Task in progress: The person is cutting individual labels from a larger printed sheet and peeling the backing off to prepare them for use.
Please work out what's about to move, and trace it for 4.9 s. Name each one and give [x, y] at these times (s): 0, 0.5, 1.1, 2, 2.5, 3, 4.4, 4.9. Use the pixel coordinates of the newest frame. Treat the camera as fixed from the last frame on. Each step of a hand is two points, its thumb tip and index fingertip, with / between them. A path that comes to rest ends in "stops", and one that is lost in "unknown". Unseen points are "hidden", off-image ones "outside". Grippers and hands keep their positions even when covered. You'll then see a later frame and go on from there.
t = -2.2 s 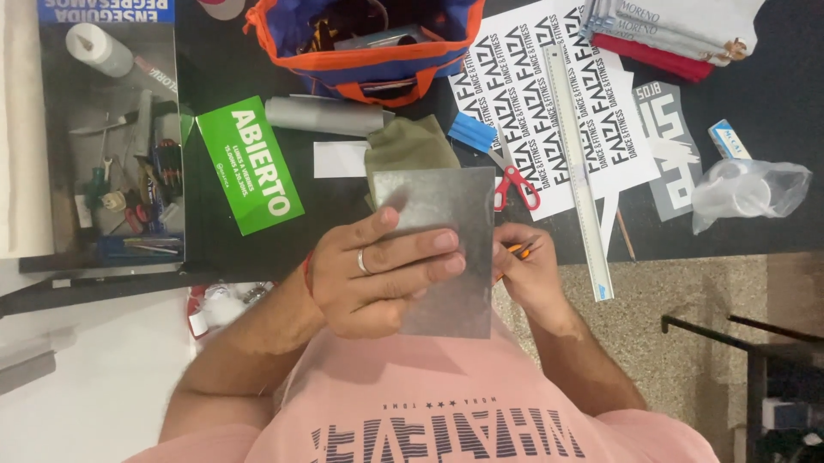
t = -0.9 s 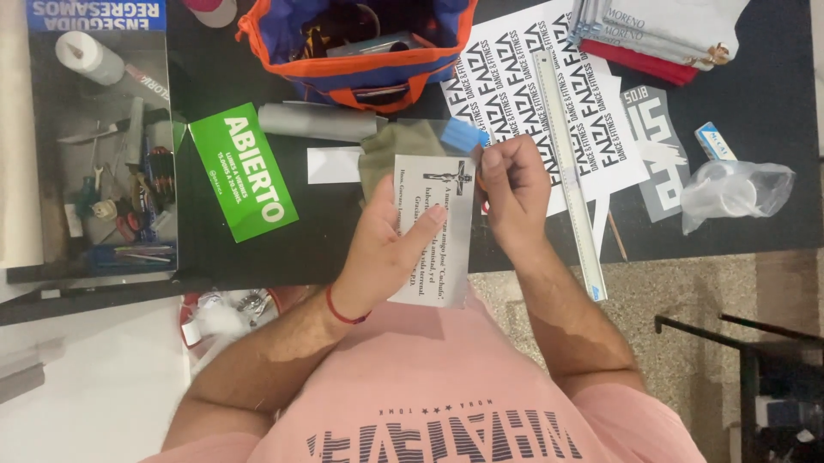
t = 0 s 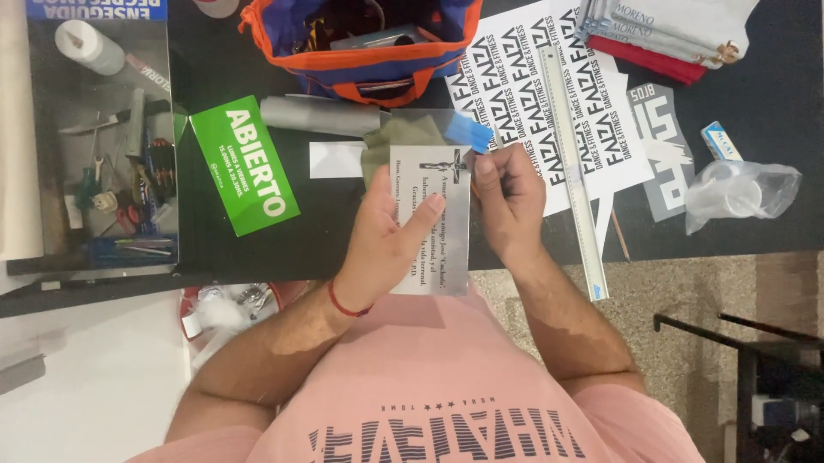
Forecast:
silver memorial plaque with cross and text: [430, 220] [418, 202] [413, 191] [419, 196] [400, 190] [383, 176] [401, 213] [419, 249]
orange and black utility knife: [480, 188] [466, 213] [463, 232] [502, 220] [520, 230] [461, 249] [478, 230] [489, 237]
left hand: [440, 190]/[428, 174] [423, 170]/[411, 156] [419, 158]/[406, 146] [435, 187]/[411, 162] [408, 182]/[383, 162] [388, 156]/[366, 147] [406, 189]/[396, 161] [423, 226]/[430, 195]
right hand: [484, 161]/[474, 172] [473, 188]/[464, 196] [469, 217]/[462, 225] [457, 216]/[460, 207] [495, 206]/[496, 203] [427, 241]/[433, 237] [461, 222]/[459, 194] [474, 244]/[480, 223]

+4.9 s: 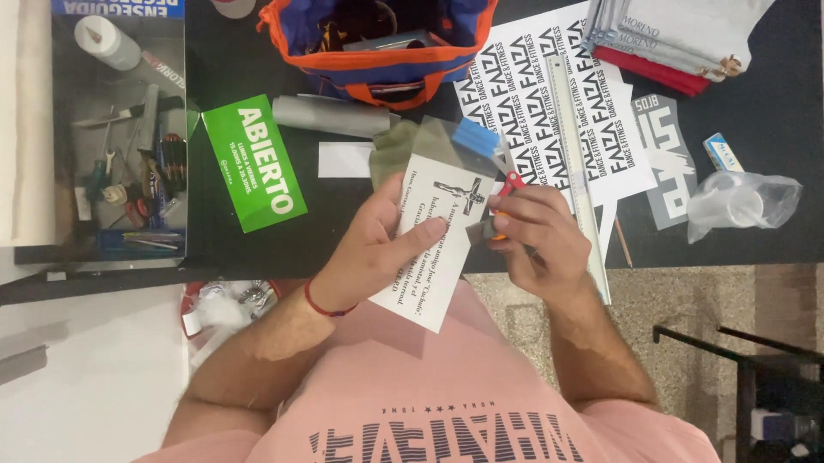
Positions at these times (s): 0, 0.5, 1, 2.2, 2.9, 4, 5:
silver memorial plaque with cross and text: [431, 242] [420, 250] [434, 240] [413, 209] [428, 245] [418, 246] [418, 246]
orange and black utility knife: [500, 233] [535, 174] [525, 212] [531, 196] [489, 217] [474, 209] [494, 237]
left hand: [437, 219]/[442, 190] [432, 232]/[439, 198] [445, 241]/[441, 215] [405, 209]/[400, 198] [449, 223]/[437, 228] [426, 189]/[416, 222] [430, 187]/[423, 222]
right hand: [484, 240]/[491, 219] [519, 180]/[528, 156] [526, 230]/[497, 184] [490, 200]/[488, 171] [447, 236]/[455, 223] [454, 196]/[452, 201] [460, 231]/[459, 234]

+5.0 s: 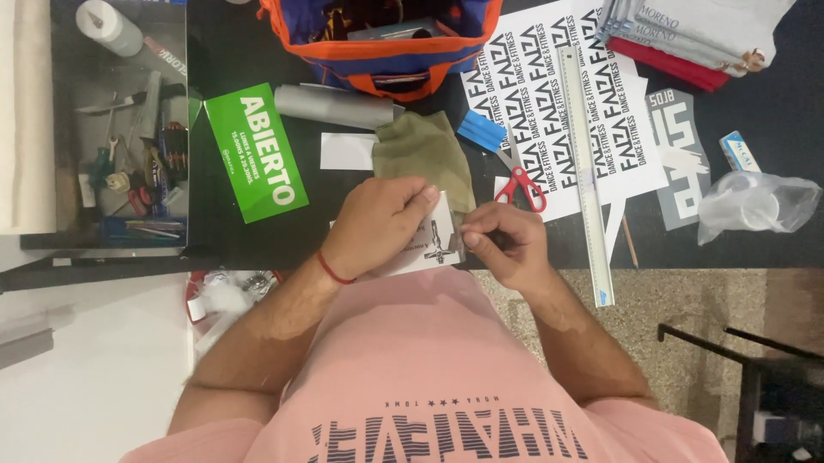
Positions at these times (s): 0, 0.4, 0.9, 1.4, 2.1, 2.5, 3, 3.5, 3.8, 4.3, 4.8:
silver memorial plaque with cross and text: [417, 246] [411, 226] [419, 236] [406, 229] [422, 249] [421, 253] [428, 270] [432, 265] [437, 263] [434, 271] [419, 236]
orange and black utility knife: [496, 238] [494, 260] [488, 243] [448, 239] [484, 229] [486, 218] [483, 206] [505, 203] [517, 198] [500, 172] [456, 183]
left hand: [431, 186]/[423, 221] [415, 167]/[416, 198] [420, 174]/[421, 208] [421, 172]/[430, 174] [438, 190]/[436, 190] [439, 193]/[439, 194] [453, 219]/[451, 221] [455, 216]/[449, 216] [456, 221]/[441, 223] [444, 232]/[429, 240] [423, 205]/[430, 194]
right hand: [461, 231]/[460, 234] [463, 260]/[465, 262] [490, 244]/[469, 229] [431, 234]/[429, 222] [474, 219]/[475, 200] [471, 210]/[468, 189] [463, 200]/[463, 187] [485, 232]/[468, 241] [485, 231]/[461, 234] [478, 158]/[479, 133] [448, 191]/[440, 168]

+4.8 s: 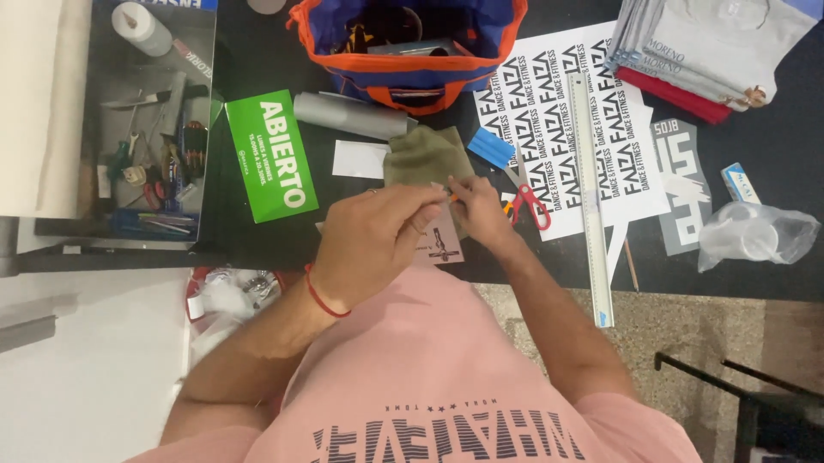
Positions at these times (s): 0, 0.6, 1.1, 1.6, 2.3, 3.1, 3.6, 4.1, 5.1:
silver memorial plaque with cross and text: [431, 239] [427, 188] [421, 147] [435, 148] [445, 136] [407, 129] hidden hidden [394, 119]
blue and orange tool bag: [409, 50] [409, 50] [409, 50] [409, 50] [409, 50] [409, 50] [409, 50] [423, 32] [406, 25]
translucent plastic case: [412, 49] [412, 49] [412, 49] [412, 49] [412, 49] [412, 49] [402, 62] [420, 11] [422, 19]
left hand: [437, 209]/[444, 199] [375, 159]/[386, 176] [356, 166]/[361, 177] [365, 167]/[374, 175] [393, 159]/[394, 172] [357, 134]/[356, 147] [383, 104]/[373, 102] [372, 115]/[372, 116] [335, 126]/[338, 146]
right hand: [456, 203]/[449, 181] [471, 177]/[471, 196] [462, 211]/[456, 203] [487, 204]/[495, 171] [483, 132]/[479, 132] [484, 33]/[481, 7] [414, 74]/[407, 48] [429, 26]/[427, 2] [429, 127]/[423, 131]

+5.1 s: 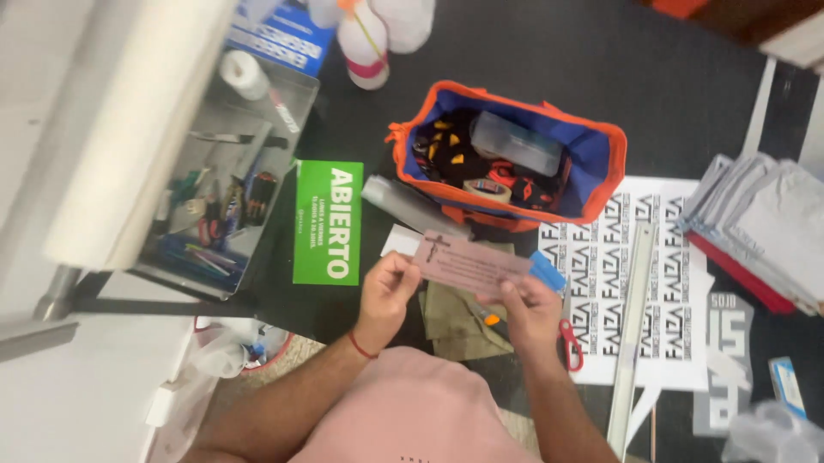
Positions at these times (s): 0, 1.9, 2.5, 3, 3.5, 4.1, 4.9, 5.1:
silver memorial plaque with cross and text: [471, 268] [444, 321] [473, 333] [499, 363] [500, 357] [500, 367] [482, 364] [488, 375]
left hand: [414, 262]/[411, 279] outside [451, 338]/[444, 311] [471, 407]/[482, 394] [501, 452]/[528, 363] [464, 380]/[487, 376] [433, 337]/[432, 322] [448, 327]/[457, 313]
right hand: [503, 283]/[495, 283] [470, 350]/[471, 337] [498, 362]/[501, 351] [577, 382]/[515, 325] [567, 366]/[505, 326] [580, 384]/[514, 362] [512, 383]/[508, 378] [518, 391]/[515, 387]

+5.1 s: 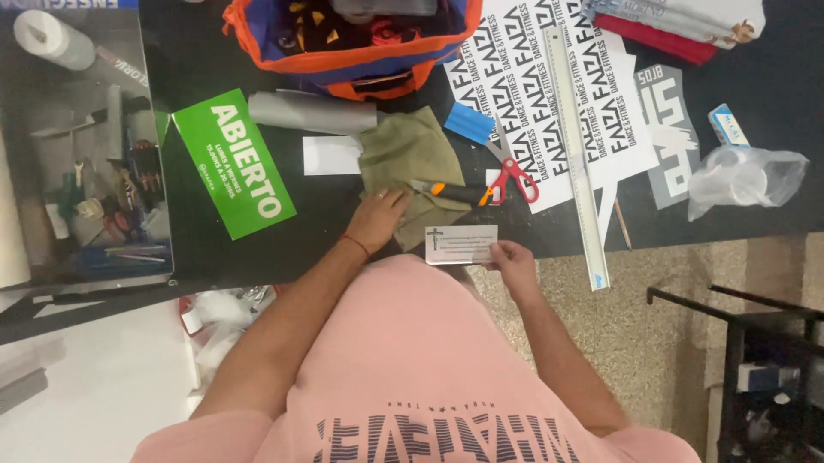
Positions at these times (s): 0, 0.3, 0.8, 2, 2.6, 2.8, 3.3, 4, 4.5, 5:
silver memorial plaque with cross and text: [461, 244] [483, 240] [504, 237] stops
orange and black utility knife: [456, 193] [456, 193] [456, 193] [415, 165] [385, 166] [347, 174] [316, 182] [323, 237] [290, 274] [236, 295]
blue and orange tool bag: [355, 39] [355, 39] [355, 39] outside stops
left hand: [402, 215]/[406, 199] [387, 213]/[383, 213] [349, 198]/[339, 180] [310, 65]/[279, 40] [274, 119]/[285, 109] [303, 152]/[297, 132] [244, 171]/[250, 172] [266, 248]/[267, 246] [228, 297]/[226, 291] [147, 317]/[154, 316]
right hand: [490, 243]/[488, 242] [514, 244]/[510, 243] [525, 229]/[533, 221] [408, 151]/[414, 183] [384, 152]/[376, 172] [343, 163]/[348, 189] [308, 189]/[324, 212] [314, 245]/[341, 256] [284, 283]/[306, 279] [224, 308]/[252, 297]

